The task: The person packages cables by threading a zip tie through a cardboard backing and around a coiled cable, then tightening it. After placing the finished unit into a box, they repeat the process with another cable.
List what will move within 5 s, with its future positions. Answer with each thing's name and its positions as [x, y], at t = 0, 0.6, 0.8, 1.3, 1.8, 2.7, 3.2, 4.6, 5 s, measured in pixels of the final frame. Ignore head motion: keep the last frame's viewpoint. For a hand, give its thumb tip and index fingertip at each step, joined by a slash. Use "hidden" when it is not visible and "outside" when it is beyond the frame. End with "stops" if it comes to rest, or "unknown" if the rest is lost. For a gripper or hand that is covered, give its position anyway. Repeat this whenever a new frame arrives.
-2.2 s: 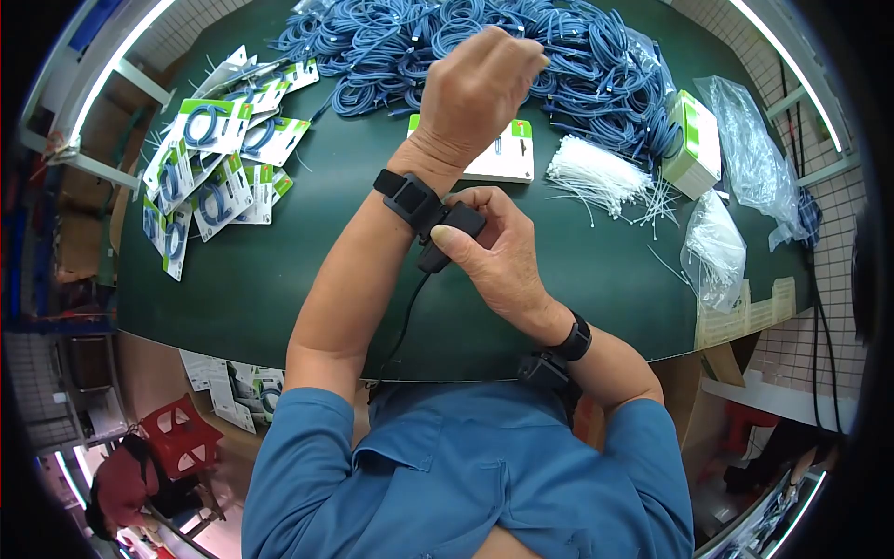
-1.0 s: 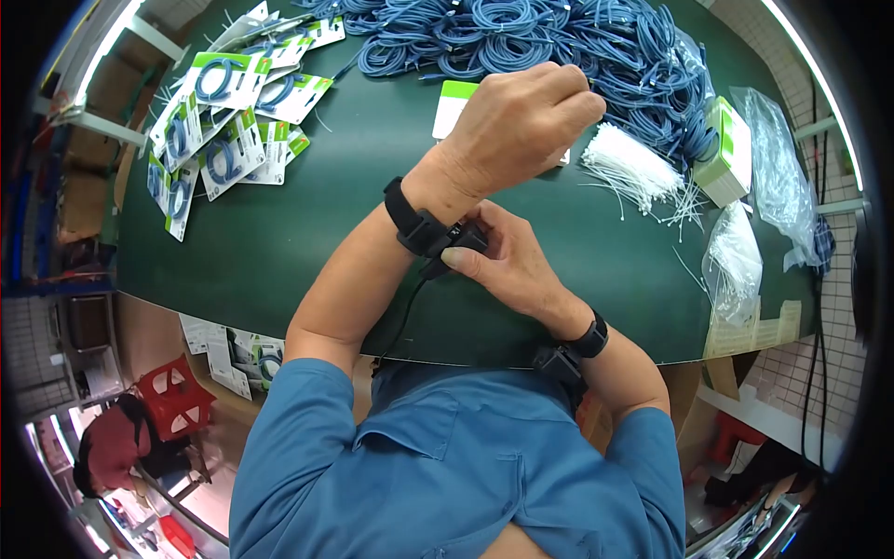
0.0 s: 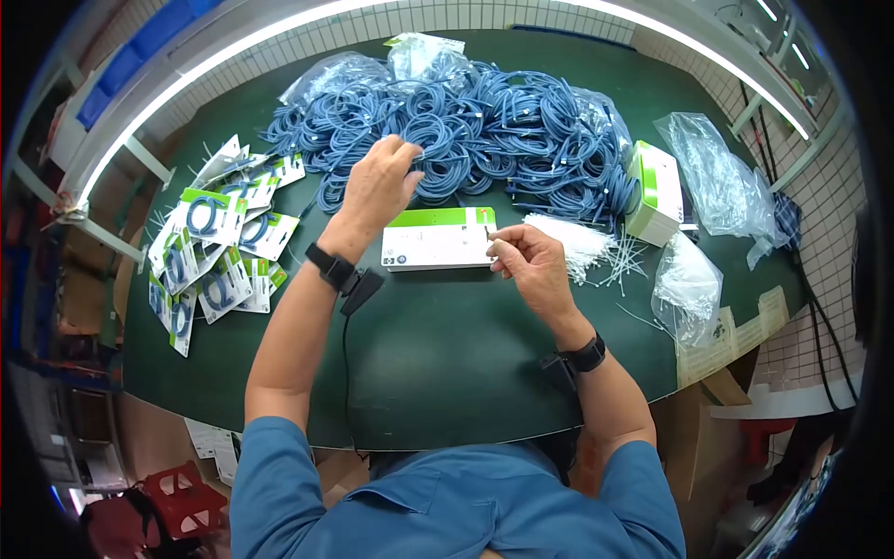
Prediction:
coiled blue cable: hidden hidden hidden hidden hidden [496, 226] [493, 225] [533, 210] [491, 234]
left hand: [421, 176]/[418, 155] [422, 150]/[421, 150] [431, 137]/[432, 140] [469, 172]/[472, 193] [455, 244]/[461, 250] [451, 209]/[474, 195] [438, 208]/[470, 189] [511, 278]/[506, 250] [451, 224]/[475, 211]
right hand: [498, 244]/[492, 240] [485, 273]/[481, 268] [489, 275]/[485, 270] [469, 291]/[459, 287] [492, 237]/[483, 222] [521, 236]/[499, 224] [502, 264]/[489, 232] [559, 223]/[538, 208] [528, 240]/[496, 229]

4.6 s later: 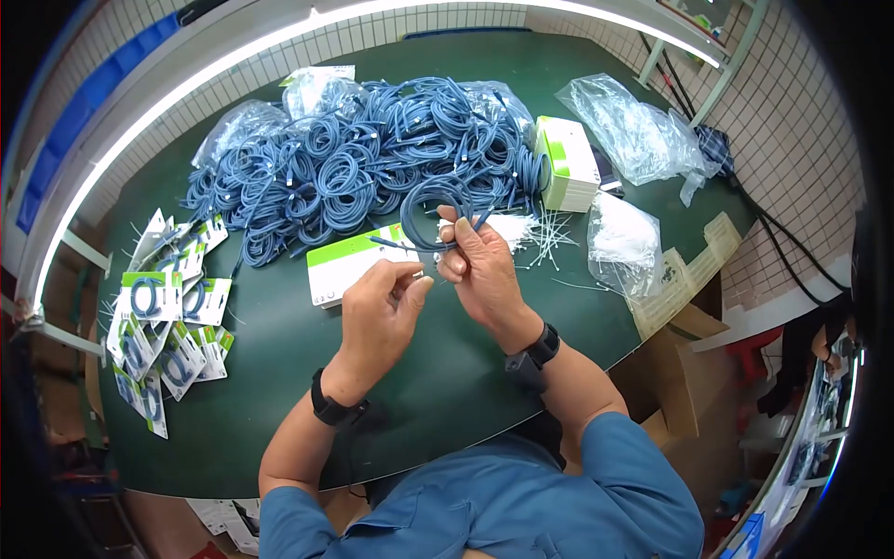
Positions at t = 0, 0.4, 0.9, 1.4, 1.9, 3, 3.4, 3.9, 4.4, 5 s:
coiled blue cable: [436, 215] [400, 249] [392, 262] [390, 273] [390, 279] [393, 312] [394, 305] [396, 305] [411, 249] [408, 269]
left hand: [427, 286]/[417, 261] [358, 250]/[380, 231] [349, 240]/[374, 221] [368, 242]/[391, 239] [392, 257]/[400, 251] [402, 295]/[410, 271] [392, 306]/[399, 286] [389, 295]/[410, 268] [418, 289]/[395, 231] [435, 312]/[438, 270]
right hand: [464, 221]/[441, 211] [436, 246]/[404, 243] [437, 242]/[403, 247] [419, 254]/[400, 272] [408, 262]/[402, 287] [401, 307]/[411, 324] [399, 313]/[408, 317] [396, 307]/[405, 314] [424, 260]/[416, 278] [426, 268]/[424, 244]

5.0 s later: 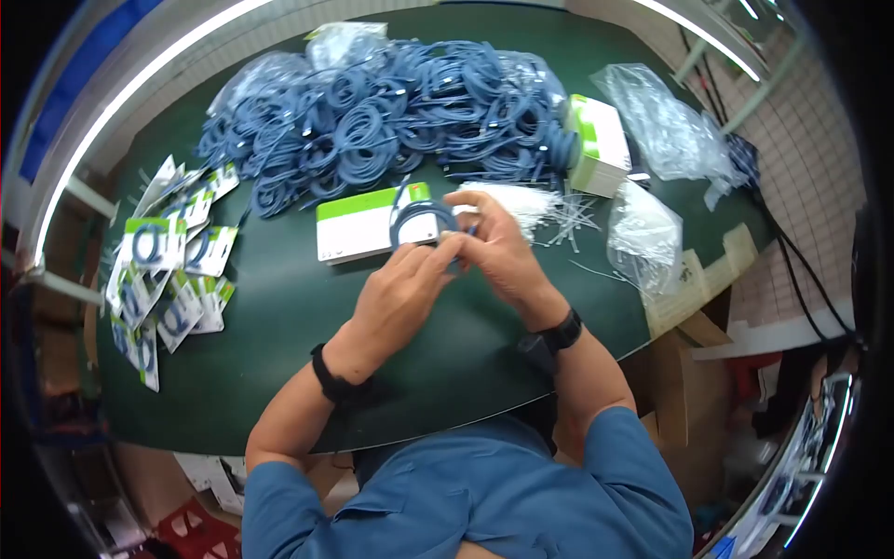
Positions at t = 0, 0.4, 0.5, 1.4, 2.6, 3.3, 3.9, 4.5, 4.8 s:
coiled blue cable: [425, 231] [418, 229] [416, 231] [432, 276] [437, 221] [427, 221] [417, 237] [401, 260] [412, 242]
green and white backing card: [372, 224] [372, 224] [372, 224] [372, 224] [379, 218] [417, 293] [386, 297] [389, 272] [400, 258]
left hand: [449, 279]/[458, 234] [434, 273]/[442, 257] [426, 271]/[435, 255] [419, 302]/[436, 298] [377, 253]/[375, 190] [399, 298]/[399, 292] [406, 316]/[414, 321] [392, 295]/[401, 280] [405, 282]/[412, 264]
right hand: [445, 232]/[445, 206] [446, 247]/[438, 203] [445, 254]/[438, 203] [450, 315]/[443, 282] [443, 253]/[439, 240] [437, 256]/[438, 243] [415, 275]/[419, 263] [417, 298]/[413, 286] [423, 284]/[420, 270]

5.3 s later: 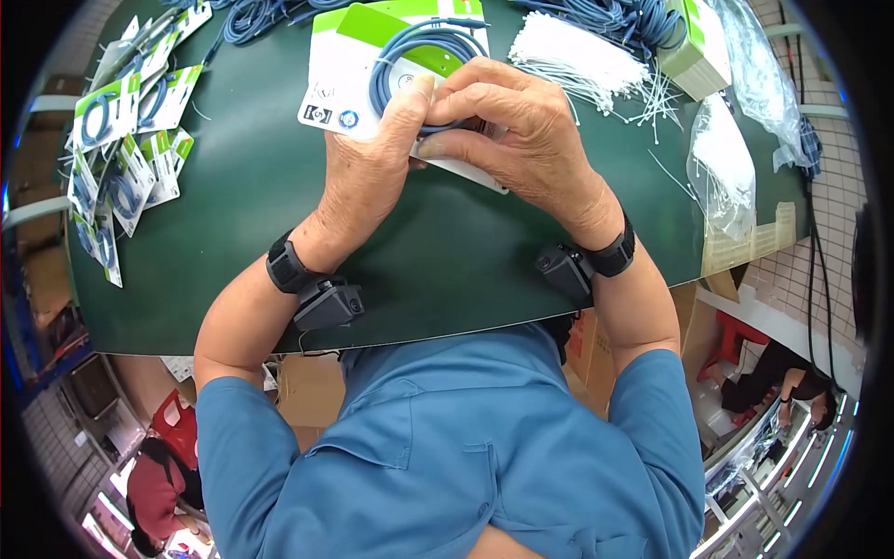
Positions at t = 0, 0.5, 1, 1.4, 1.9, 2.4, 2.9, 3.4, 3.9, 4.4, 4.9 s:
coiled blue cable: [427, 78] [425, 78] [424, 71] [383, 50] [383, 56] [399, 90] [551, 262] [575, 279] hidden hidden hidden
green and white backing card: [419, 92] [418, 101] [418, 77] [390, 55] [414, 67] [414, 78] [516, 224] [523, 241] [506, 256] [503, 266] [499, 266]
white zip tie: hidden hidden hidden hidden hidden hidden [588, 41] [543, 59] [553, 125] [553, 153] [515, 171]
left hand: [422, 87]/[422, 80] [413, 79]/[416, 78] [418, 79]/[419, 72] [372, 51]/[363, 38] [383, 59]/[378, 52] [385, 82]/[371, 72] [469, 221]/[505, 183] [469, 236]/[516, 210] [462, 240]/[514, 218] [467, 248]/[520, 230] [467, 245]/[515, 227]
right hand: [430, 150]/[428, 118] [433, 156]/[433, 118] [429, 141]/[433, 117] [563, 83]/[566, 70] [575, 72]/[575, 69] [582, 56]/[586, 53] [594, 36]/[586, 32] [546, 68]/[530, 50] [539, 142]/[535, 120] [512, 178]/[517, 152] [492, 190]/[488, 168]

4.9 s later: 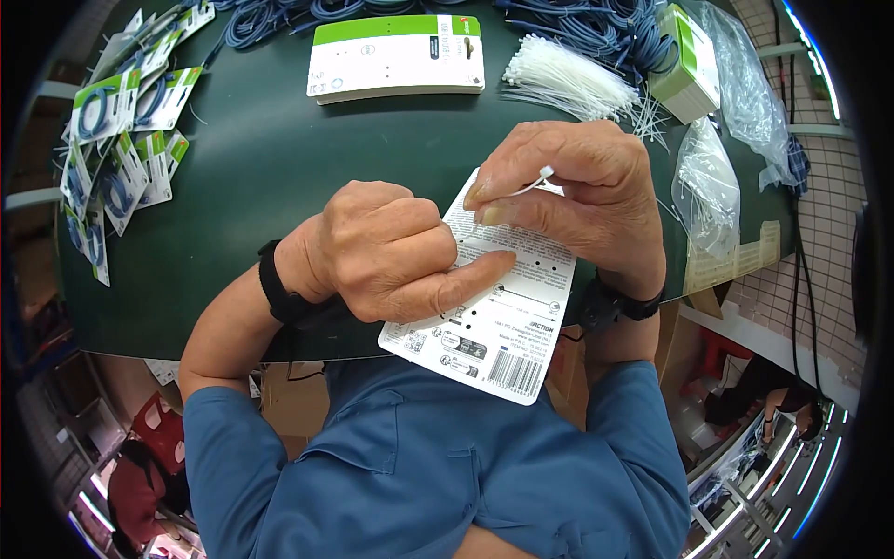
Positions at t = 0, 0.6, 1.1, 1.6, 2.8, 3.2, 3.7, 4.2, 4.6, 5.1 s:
coiled blue cable: hidden hidden hidden hidden [487, 45] [472, 24] [482, 41] [486, 43] [488, 38] [506, 40]
green and white backing card: [487, 286] [489, 284] [487, 285] [492, 273] [479, 42] [472, 17] [483, 33] [487, 35] stops
white zip tie: [506, 196] [512, 183] [495, 218] [493, 181] [462, 127] [447, 116] [461, 124] [464, 135] [463, 124] [472, 145]
left hand: [455, 264]/[503, 249] [457, 259]/[507, 244] [460, 261]/[505, 246] [472, 251]/[512, 232] [470, 45]/[452, 26] [457, 21]/[438, 8] [463, 36]/[441, 15] [462, 44]/[439, 17] [465, 37]/[442, 10] [478, 51]/[462, 21]
right hand: [482, 213]/[480, 192] [488, 205]/[483, 185] [484, 234]/[491, 222] [489, 211]/[490, 187] [477, 125]/[478, 110] [450, 136]/[460, 133] [462, 129]/[473, 115] [468, 115]/[476, 101] [478, 99]/[484, 84] [478, 110]/[486, 98]

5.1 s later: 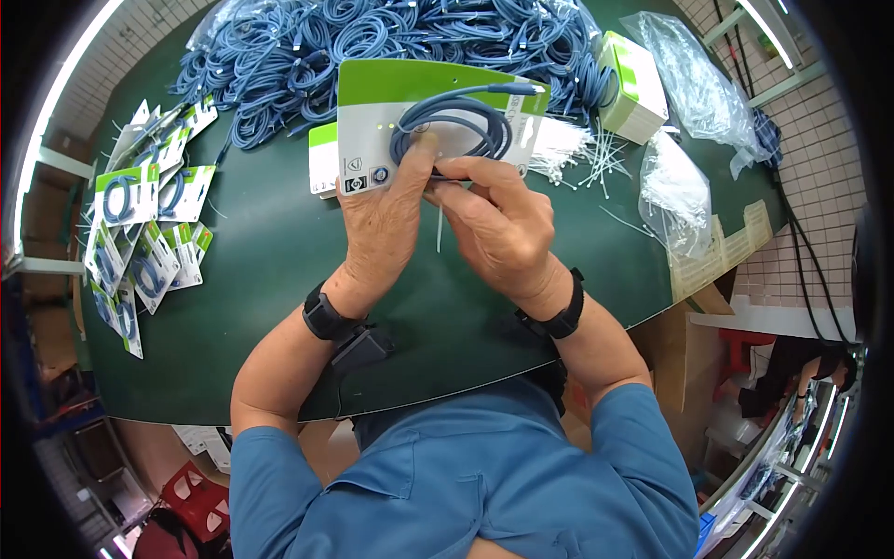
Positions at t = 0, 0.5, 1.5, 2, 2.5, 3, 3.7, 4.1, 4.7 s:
white zip tie: [440, 224] [441, 235] [463, 183] [472, 140] [457, 181] [464, 190] [464, 195] [455, 195] [449, 185]
left hand: [431, 149]/[417, 125] [424, 136]/[399, 100] [432, 147]/[420, 121] [442, 148]/[437, 134] [447, 156]/[441, 140] [441, 150]/[432, 132] [448, 157]/[443, 142] [448, 159]/[445, 147] [441, 152]/[438, 139]
right hand: [441, 195]/[442, 187] [442, 207]/[445, 198] [450, 190]/[471, 185] [472, 159]/[469, 145] [472, 179]/[451, 171] [470, 200]/[466, 191] [471, 178]/[473, 175] [465, 185]/[462, 176] [471, 174]/[464, 167]

